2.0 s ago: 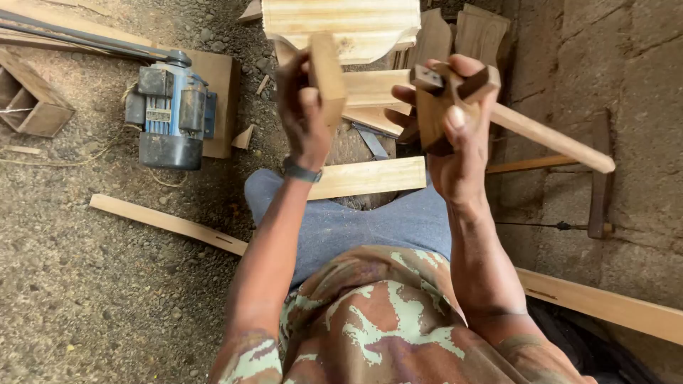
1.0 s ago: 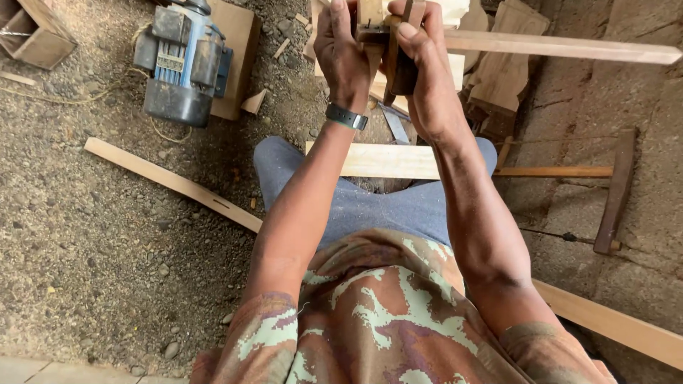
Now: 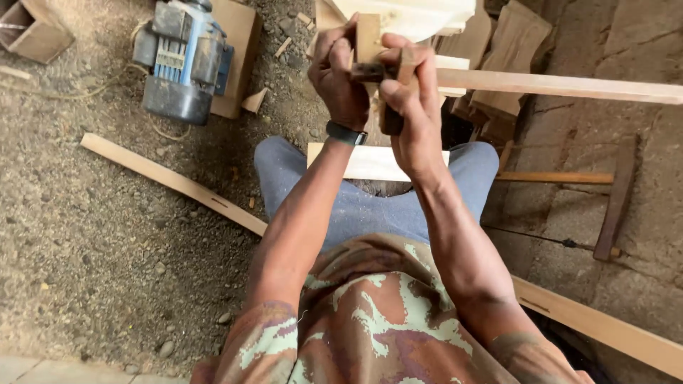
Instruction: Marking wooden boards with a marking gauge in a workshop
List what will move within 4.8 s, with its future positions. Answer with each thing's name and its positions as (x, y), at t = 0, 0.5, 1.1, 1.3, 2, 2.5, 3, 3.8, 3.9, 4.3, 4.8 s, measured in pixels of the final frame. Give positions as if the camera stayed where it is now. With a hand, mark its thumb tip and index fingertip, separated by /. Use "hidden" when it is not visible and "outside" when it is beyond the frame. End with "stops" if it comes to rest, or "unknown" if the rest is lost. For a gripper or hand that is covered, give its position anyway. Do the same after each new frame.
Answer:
wooden marking gauge: (418, 80) (425, 102) (415, 195) (412, 201) (414, 214) (422, 202) (512, 192) (487, 203) (485, 204) stops
pale wooden board: (368, 48) (377, 131) (365, 149) (363, 151) (368, 152) (371, 150) (322, 122) (393, 156) (391, 157) (389, 162) (389, 164)
pale wooden board with mortise slot: (450, 66) (450, 66) (450, 66) (450, 66) (450, 66) (450, 66) (450, 66) (450, 66) (450, 66) (450, 66) (482, 61)
left hand: (342, 42)/(358, 29) (354, 121)/(356, 90) (372, 163)/(352, 146) (377, 168)/(356, 145) (377, 183)/(362, 154) (381, 185)/(364, 156) (339, 190)/(309, 140) (374, 182)/(387, 138) (363, 179)/(379, 137) (372, 193)/(376, 139) (376, 103)/(383, 58)
right hand: (384, 93)/(384, 64) (407, 100)/(394, 77) (404, 201)/(395, 182) (400, 210)/(391, 192) (404, 223)/(401, 209) (410, 209)/(405, 197) (489, 197)/(514, 173) (451, 198)/(481, 185) stops

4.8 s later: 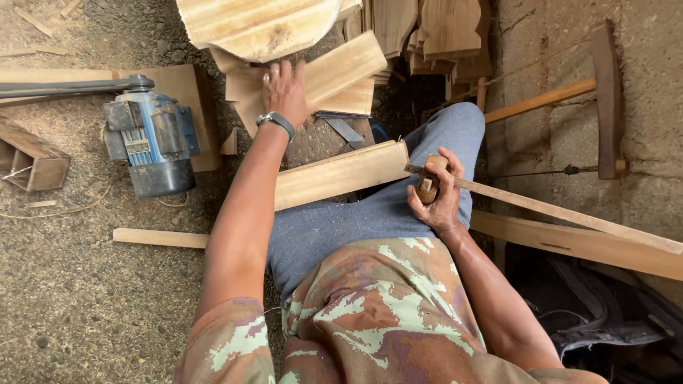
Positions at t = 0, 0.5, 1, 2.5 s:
wooden marking gauge: (440, 177) (437, 177) (357, 196) (331, 200)
pale wooden board with mortise slot: (315, 81) (265, 124) (296, 171) (307, 168)
left hand: (316, 107)/(302, 62) (223, 132)/(231, 121) (273, 149)/(311, 161) (350, 178)/(306, 159)
right hand: (409, 186)/(428, 164) (407, 186)/(428, 162) (341, 220)/(353, 169) (322, 220)/(317, 196)

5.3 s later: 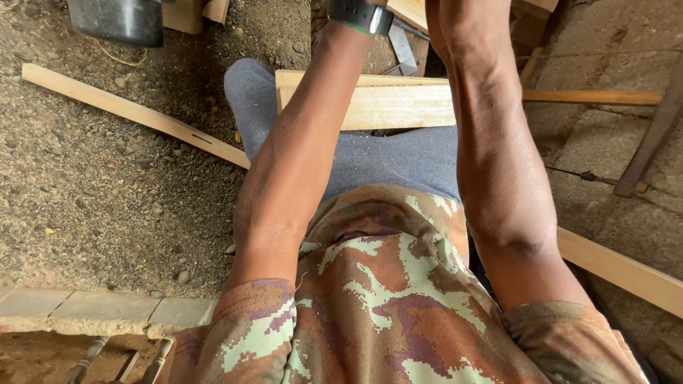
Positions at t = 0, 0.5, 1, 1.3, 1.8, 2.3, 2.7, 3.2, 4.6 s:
wooden marking gauge: hidden hidden (618, 39) outside (500, 10) outside outside (464, 39) (407, 151)
pale wooden board with mortise slot: hidden outside outside (404, 123) (405, 127) (414, 133) (409, 127) (353, 93) (363, 88)
left hand: outside outside outside (443, 94)/outside (430, 110)/outside (436, 117)/(434, 10) (402, 128)/(406, 71) (348, 112)/(369, 131) (356, 84)/(375, 91)

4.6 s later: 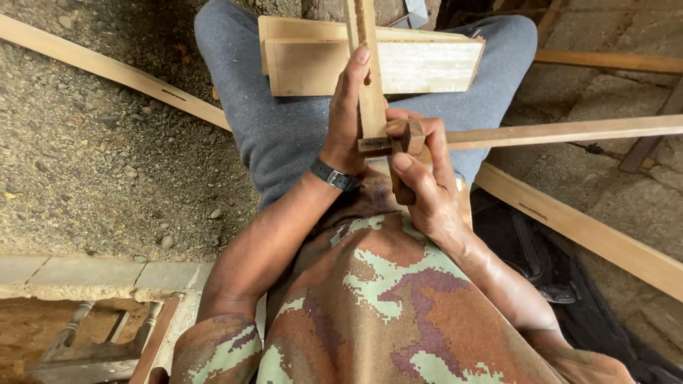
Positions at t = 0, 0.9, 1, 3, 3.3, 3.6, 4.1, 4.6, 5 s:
wooden marking gauge: (416, 146) (455, 147) (452, 150) outside outside outside (674, 44) outside outside
pale wooden board with mortise slot: (366, 64) (375, 36) (376, 34) hidden hidden outside outside (585, 216) (552, 217)
left hand: (358, 61)/(378, 67) (357, 46)/(370, 60) (369, 62)/(372, 60) unknown
right hand: (400, 159)/(397, 132) (452, 184)/(464, 117) (448, 189)/(464, 118) outside outside outside (678, 60)/outside outside (616, 102)/outside

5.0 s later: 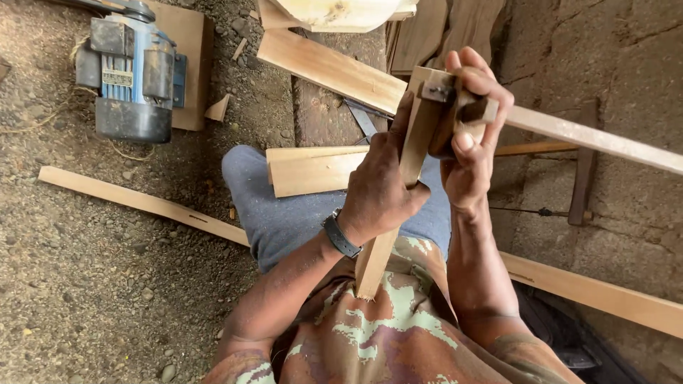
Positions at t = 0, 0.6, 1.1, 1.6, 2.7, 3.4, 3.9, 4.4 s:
wooden marking gauge: (464, 107) (493, 61) (493, 137) (491, 180) (481, 174) (481, 175) (494, 125) (470, 75)
pale wooden board with mortise slot: (401, 183) (417, 177) (395, 164) (387, 164) (405, 182) stops
wooden board with mortise slot: (333, 73) (333, 73) (333, 73) (333, 73) (341, 82) (337, 117) (376, 174) (398, 182)
left hand: (413, 187)/(407, 102) (417, 191)/(413, 109) (369, 181)/(381, 150) (351, 193)/(374, 148) (325, 92)/(355, 53) (297, 83)/(320, 62) (385, 126)/(357, 86) (428, 169)/(398, 91)
right hand: (452, 140)/(463, 78) (473, 76)/(484, 42) (494, 137)/(500, 119) (470, 171)/(486, 162) (456, 169)/(472, 156) (458, 173)/(475, 162) (505, 142)/(503, 83) (468, 87)/(464, 36)

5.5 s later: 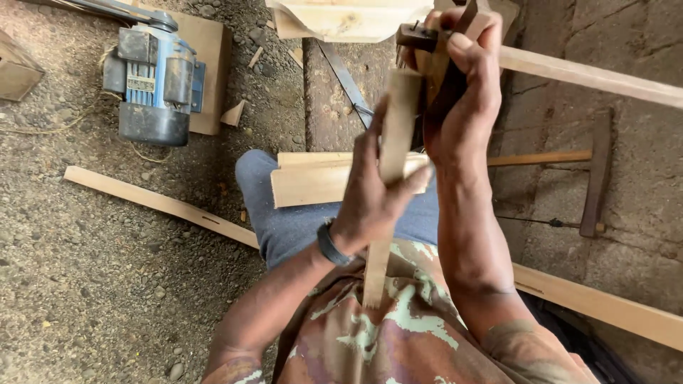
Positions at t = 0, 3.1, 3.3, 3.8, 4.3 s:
wooden marking gauge: (454, 53) (379, 84) (380, 113) (394, 162) (391, 171)
wooden board with mortise slot: (391, 183) (343, 103) (349, 127) (355, 135) (359, 142)
left hand: (417, 166)/(384, 95) (306, 83)/(318, 82) (333, 119)/(338, 103) (368, 150)/(353, 129) (369, 145)/(359, 127)
right hand: (454, 46)/(450, 24) (395, 67)/(377, 81) (372, 122)/(360, 96) (398, 165)/(380, 149) (395, 170)/(378, 159)

